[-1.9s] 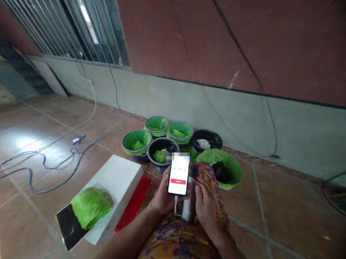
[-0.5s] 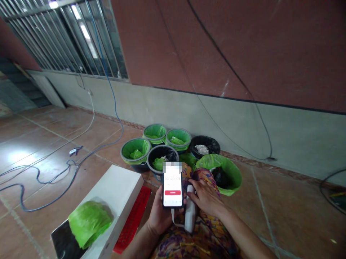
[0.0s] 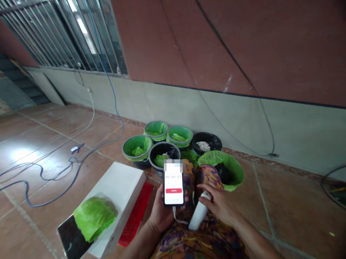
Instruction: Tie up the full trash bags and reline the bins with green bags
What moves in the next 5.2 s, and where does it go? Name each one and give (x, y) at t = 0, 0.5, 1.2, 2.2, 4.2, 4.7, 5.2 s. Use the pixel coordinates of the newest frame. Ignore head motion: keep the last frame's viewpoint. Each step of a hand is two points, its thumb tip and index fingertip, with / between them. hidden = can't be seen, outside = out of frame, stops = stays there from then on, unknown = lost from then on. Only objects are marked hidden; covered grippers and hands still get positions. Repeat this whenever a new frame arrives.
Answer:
smartphone: (174, 183) (168, 184) (163, 184) (115, 190) (138, 175) hidden hidden
white power bank: (200, 212) (195, 212) (184, 207) (126, 179) (144, 163) hidden hidden
dark brown bin: hidden hidden hidden hidden (219, 180) (220, 173) (220, 174)
left hand: (165, 185)/(181, 186) (161, 186)/(178, 186) (158, 186)/(174, 186) (110, 196)/(121, 188) (195, 155)/(195, 154) (208, 162)/(207, 160) (204, 165)/(203, 162)
right hand: (199, 198)/(196, 189) (204, 212)/(203, 189) (193, 217)/(189, 202) (132, 184)/(133, 180) (238, 175)/(238, 175) (234, 178)/(234, 180) (232, 182)/(233, 184)

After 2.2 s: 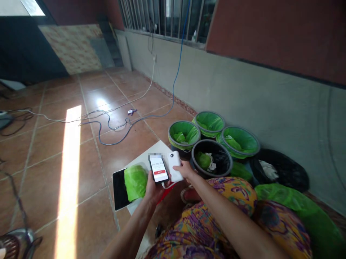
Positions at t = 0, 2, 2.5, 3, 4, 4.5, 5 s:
smartphone: (158, 168) (207, 183) hidden hidden hidden hidden hidden
white power bank: (175, 166) (215, 169) hidden hidden hidden hidden hidden
green drawstring trash bag: (297, 212) (297, 212) (299, 215) (295, 214) (302, 213) (306, 213) (297, 213)
dark brown bin: hidden (291, 235) (298, 226) (294, 226) (304, 231) stops
left hand: (153, 170)/(163, 168) (296, 197)/(293, 193) (277, 197)/(278, 195) (266, 196)/(267, 192) unknown
right hand: (172, 169)/(174, 165) outside/(344, 256) (319, 246)/(317, 248) (309, 248)/(311, 253) unknown

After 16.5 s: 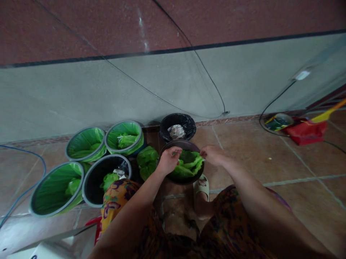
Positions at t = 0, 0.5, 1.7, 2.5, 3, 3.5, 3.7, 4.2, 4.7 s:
green drawstring trash bag: (187, 164) (185, 168) (183, 164) (179, 170) (183, 166) (184, 167) (183, 164) (183, 165) (179, 165)
left hand: (178, 154)/(182, 151) (192, 158)/(193, 160) (150, 161)/(152, 161) (182, 148)/(184, 142) (188, 156)/(189, 154) (182, 152)/(183, 155) (187, 163)/(190, 164) (185, 154)/(187, 160) (184, 154)/(183, 158)
right hand: (204, 157)/(199, 158) (194, 151)/(190, 152) (217, 151)/(218, 153) (176, 158)/(177, 152) (185, 141)/(182, 150) (184, 152)/(182, 154) (181, 152)/(178, 154) (187, 150)/(185, 148) (184, 165)/(192, 171)

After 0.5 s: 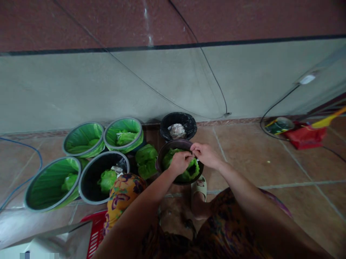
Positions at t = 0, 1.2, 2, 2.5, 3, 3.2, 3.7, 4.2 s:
green drawstring trash bag: (185, 168) (183, 164) (179, 170) (183, 166) (184, 167) (183, 164) (183, 165) (179, 165)
left hand: (192, 158)/(193, 160) (150, 160)/(151, 160) (183, 148)/(186, 142) (189, 156)/(189, 154) (183, 152)/(184, 155) (187, 163)/(190, 164) (185, 154)/(187, 160) (184, 154)/(183, 158)
right hand: (195, 151)/(191, 152) (218, 152)/(218, 154) (176, 158)/(177, 151) (186, 141)/(183, 150) (185, 152)/(182, 154) (183, 152)/(178, 154) (188, 150)/(186, 148) (184, 166)/(192, 171)

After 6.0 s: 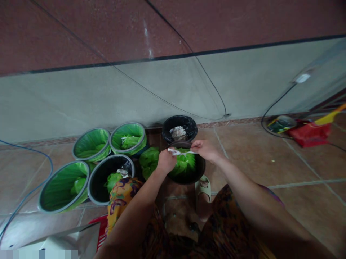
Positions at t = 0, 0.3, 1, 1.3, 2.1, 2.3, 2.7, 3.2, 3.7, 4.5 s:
left hand: (175, 156)/(178, 158) (177, 156)/(174, 161) (188, 162)/(185, 162) (186, 153)/(185, 159) (183, 149)/(183, 154) (181, 150)/(179, 151) (182, 154)/(180, 153) (180, 154)/(183, 152) (183, 151)/(182, 152) (185, 157)/(183, 156)
right hand: (191, 151)/(191, 151) (186, 151)/(189, 153) (183, 156)/(187, 160) (186, 144)/(183, 144) (186, 151)/(184, 154) (183, 151)/(184, 153) (184, 155)/(185, 158) (184, 151)/(180, 153) (184, 151)/(183, 155) (186, 169)/(180, 157)

